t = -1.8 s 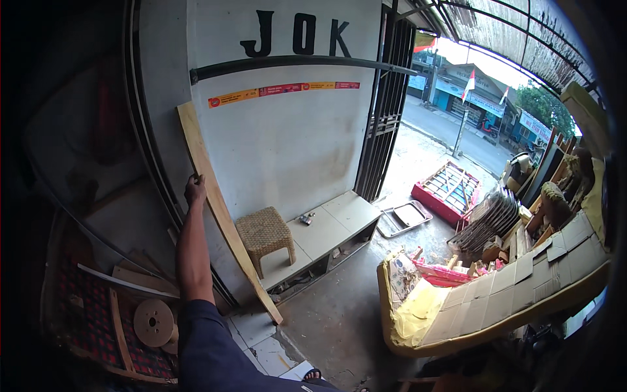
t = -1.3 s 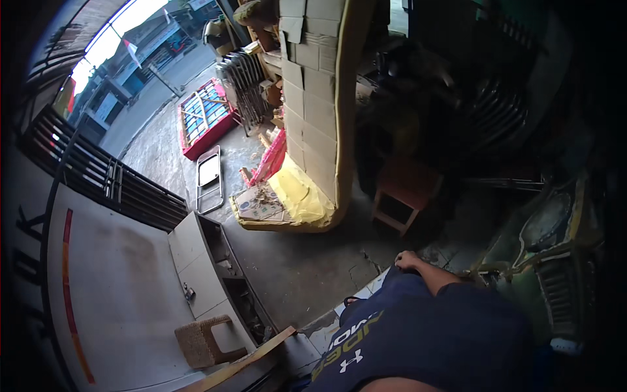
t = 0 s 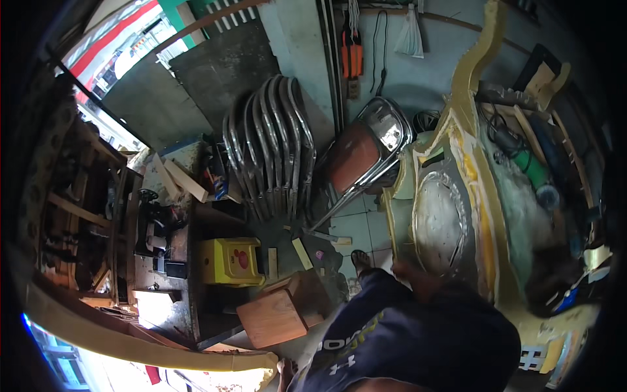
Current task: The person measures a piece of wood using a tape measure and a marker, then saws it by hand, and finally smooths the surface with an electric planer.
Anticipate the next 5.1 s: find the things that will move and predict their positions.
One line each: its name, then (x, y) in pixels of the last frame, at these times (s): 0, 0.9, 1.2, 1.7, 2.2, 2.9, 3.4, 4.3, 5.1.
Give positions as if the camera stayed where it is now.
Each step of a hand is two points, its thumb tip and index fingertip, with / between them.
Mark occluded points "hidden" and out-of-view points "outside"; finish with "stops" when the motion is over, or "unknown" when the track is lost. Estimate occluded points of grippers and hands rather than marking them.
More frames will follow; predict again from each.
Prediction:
teal electric planer: hidden (572, 199) (572, 199) (572, 199) (572, 199) hidden (282, 161) (272, 308) (262, 348)
left hand: (289, 347)/(291, 346) (271, 273)/(274, 274) (280, 247)/(283, 250) (313, 241)/(315, 245) (288, 250)/(289, 251) (314, 213)/(318, 215) (223, 243)/(231, 238) (252, 376)/(255, 375) (340, 325)/(338, 323)
right hand: (387, 270)/(390, 271) (358, 202)/(358, 202) (363, 150)/(362, 147) unknown

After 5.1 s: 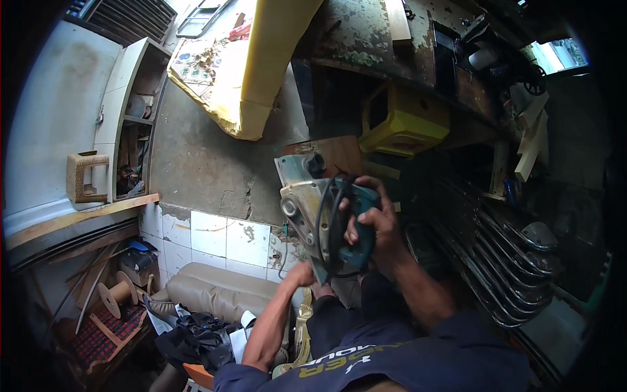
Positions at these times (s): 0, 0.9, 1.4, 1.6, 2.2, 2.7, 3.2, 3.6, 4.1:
teal electric planer: (325, 216) (369, 182) stops
left hand: (317, 276)/(318, 270) (379, 337)/(378, 339) (332, 340)/(325, 341) (308, 345)/(303, 346) outside (408, 389)/(405, 384) (438, 355)/(442, 352) (400, 292)/(394, 287) (419, 285)/(410, 282)
right hand: (364, 219)/(358, 182) (352, 221)/(364, 209) (436, 242)/(439, 244) (333, 276)/(329, 269) (459, 337)/(427, 312) (480, 389)/(479, 387) (492, 352)/(491, 349) (494, 340)/(491, 338) (496, 339)/(495, 343)

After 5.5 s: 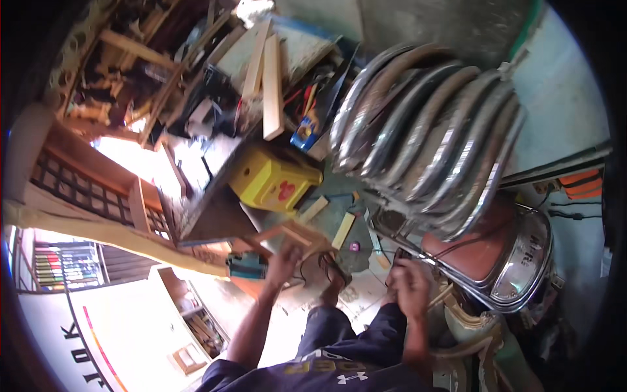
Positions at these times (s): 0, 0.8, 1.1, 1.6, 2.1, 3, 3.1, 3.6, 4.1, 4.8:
teal electric planer: (247, 266) (247, 266) (247, 266) (240, 265) (258, 248) (273, 272) (273, 271) (256, 270) (233, 270) (218, 270)
short wooden block: (343, 230) (351, 227) (313, 239) (235, 314) (244, 278) (242, 270) (241, 271) (237, 268) (241, 270) (246, 272)
left hand: (298, 252)/(298, 253) (327, 369)/(325, 362) (297, 325)/(297, 323) (230, 317)/(222, 319) (236, 280)/(232, 281) (229, 274)/(236, 272) (229, 274)/(237, 272) (227, 274)/(240, 269) (246, 292)/(250, 290) (274, 269)/(281, 273)
right hand: (396, 275)/(399, 264) (351, 225)/(362, 218) (316, 244)/(326, 220) (245, 275)/(241, 258) (258, 257)/(261, 252) (276, 284)/(279, 276) (276, 283)/(279, 276) (258, 279)/(261, 272) (232, 275)/(237, 268) (215, 274)/(221, 267)

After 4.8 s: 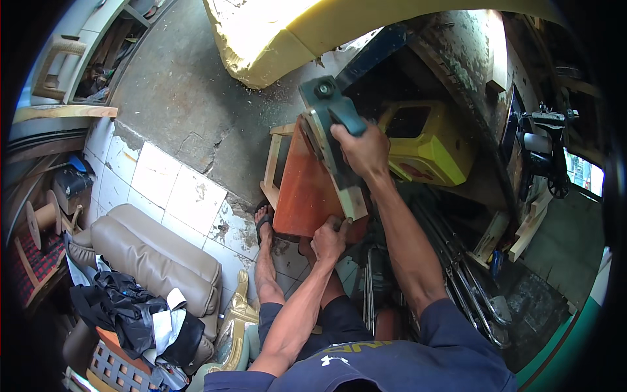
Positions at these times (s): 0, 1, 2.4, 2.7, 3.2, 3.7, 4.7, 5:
teal electric planer: (331, 120) (387, 239) (338, 165) (333, 151) (349, 128) (394, 233) (343, 186) (324, 163)
short wooden block: (346, 188) (357, 184) hidden (348, 214) (345, 192) (342, 178) (314, 142) (324, 163)
left hand: (349, 219)/(339, 223) (306, 157)/(295, 138) (341, 234)/(316, 223) (343, 225)/(316, 220) (326, 208)/(299, 206) (323, 143)/(308, 126) (273, 132)/(291, 128) (284, 187)/(275, 173)
right hand: (336, 127)/(343, 130) (390, 268)/(395, 257) (343, 181)/(350, 173) (337, 164)/(346, 162) (360, 154)/(365, 145) (398, 262)/(400, 253) (350, 212)/(356, 205) (339, 181)/(346, 177)

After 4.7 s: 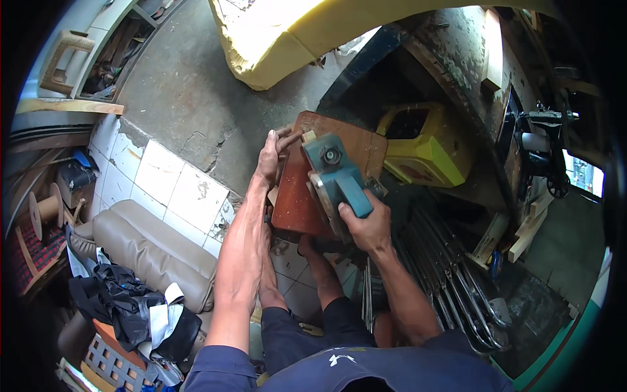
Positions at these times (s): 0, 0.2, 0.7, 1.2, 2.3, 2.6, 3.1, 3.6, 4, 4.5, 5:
teal electric planer: (338, 181) (319, 158) (317, 130) (389, 162) (366, 242) (360, 227) (348, 151) (366, 182) (388, 263) (401, 279) (392, 291)
short wooden block: (311, 139) (320, 160) (337, 199) (323, 176) (331, 168) (336, 166) (332, 170) (328, 174) (343, 170) (462, 36) hidden
left hand: (272, 130)/(289, 127) (281, 184)/(273, 171) (341, 225)/(324, 221) (333, 189)/(305, 176) (303, 127)/(297, 117) (301, 124)/(306, 122) (300, 124)/(310, 124) (297, 129)/(305, 123) (343, 154)/(318, 125) (464, 13)/(469, 7) (361, 191)/(365, 181)
right hand: (344, 207)/(351, 200) (333, 175)/(341, 173) (320, 135)/(328, 135) (397, 182)/(400, 178) (369, 272)/(377, 263) (359, 256)/(366, 251) (351, 165)/(358, 167) (375, 202)/(379, 201) (390, 287)/(393, 281) (398, 304)/(397, 297) (387, 312)/(388, 312)

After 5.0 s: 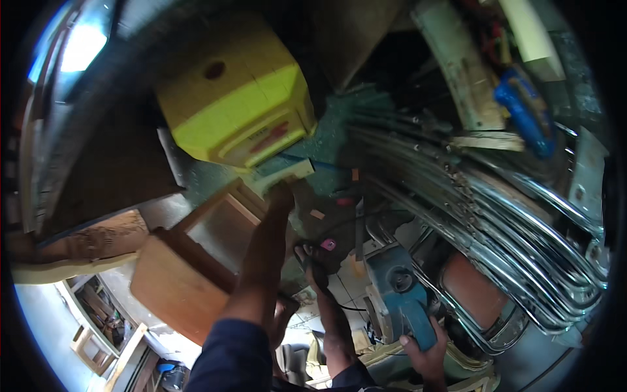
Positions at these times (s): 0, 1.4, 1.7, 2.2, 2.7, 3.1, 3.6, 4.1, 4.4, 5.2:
teal electric planer: (402, 297) (216, 327) (219, 320) (186, 315) (152, 309) (127, 306) (114, 307) (269, 326) (257, 334) (200, 320)
short wooden block: (284, 176) (160, 299) (156, 302) (138, 310) (139, 318) (140, 325) (142, 334) (144, 321) (166, 320) (142, 326)
left hand: (291, 195)/(283, 181) (164, 293)/(147, 283) (164, 291)/(147, 283) (143, 300)/(147, 283) (200, 338)/(198, 331) (226, 354)/(220, 349) (189, 340)/(187, 336) (145, 280)/(142, 271) (162, 291)/(159, 289) (158, 300)/(167, 292)
right hand: (403, 342)/(415, 328) (244, 359)/(245, 336) (247, 352)/(250, 333) (212, 342)/(213, 324) (169, 330)/(170, 311) (135, 320)/(141, 302) (125, 330)/(127, 302) (296, 366)/(303, 337) (289, 368)/(290, 343) (223, 346)/(227, 331)

